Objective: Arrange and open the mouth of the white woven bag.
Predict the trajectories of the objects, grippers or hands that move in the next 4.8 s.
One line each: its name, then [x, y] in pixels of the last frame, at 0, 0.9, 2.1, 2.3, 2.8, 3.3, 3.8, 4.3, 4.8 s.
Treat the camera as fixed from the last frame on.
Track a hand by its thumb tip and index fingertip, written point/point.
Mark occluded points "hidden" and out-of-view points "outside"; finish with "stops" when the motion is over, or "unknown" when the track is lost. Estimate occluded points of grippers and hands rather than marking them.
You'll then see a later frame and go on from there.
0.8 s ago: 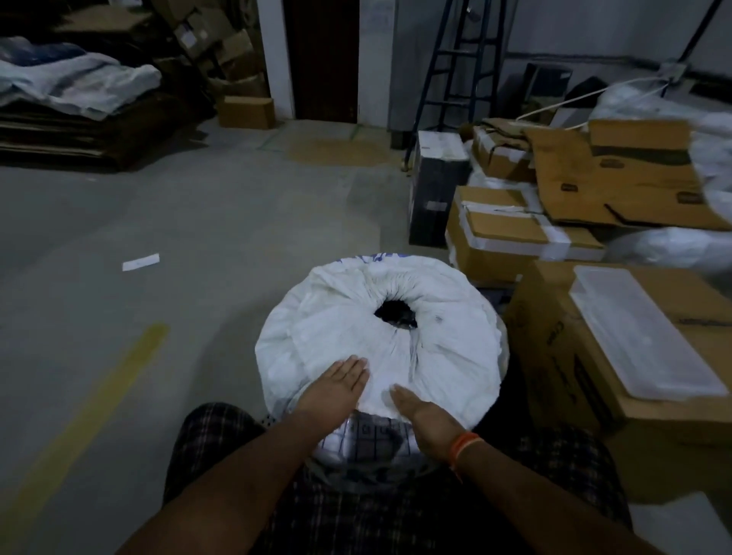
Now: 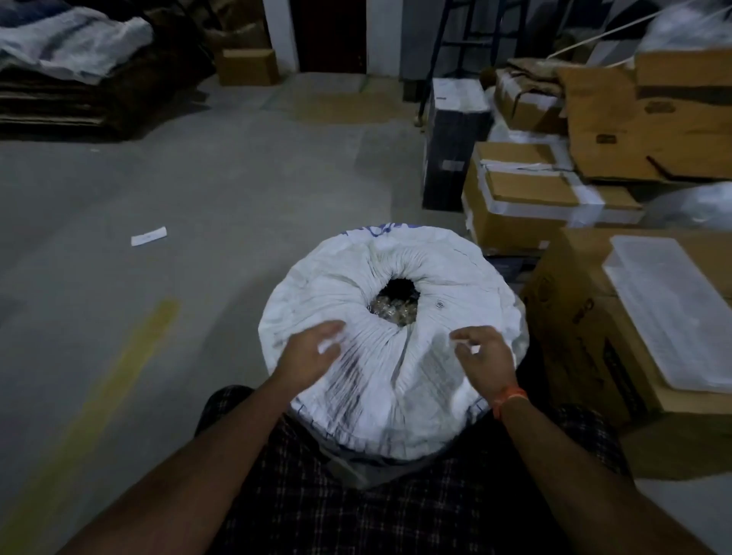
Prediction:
white woven bag: [392, 338] [397, 333] [401, 315] [401, 316] [399, 316] [404, 317] [393, 320] [396, 329] [394, 341]
left hand: [339, 348]/[342, 329] [287, 349]/[288, 347] [325, 266]/[328, 264] [320, 263]/[320, 266] [301, 262]/[309, 255] [318, 247]/[324, 243] [319, 397]/[348, 334] [324, 381]/[358, 355] [307, 449]/[333, 424]
right hand: [462, 350]/[454, 342] [515, 362]/[507, 353] [476, 245]/[471, 238] [477, 248]/[471, 240] [477, 248]/[473, 242] [491, 259]/[495, 252] [440, 391]/[417, 341] [503, 412]/[472, 385] [489, 419]/[470, 395]

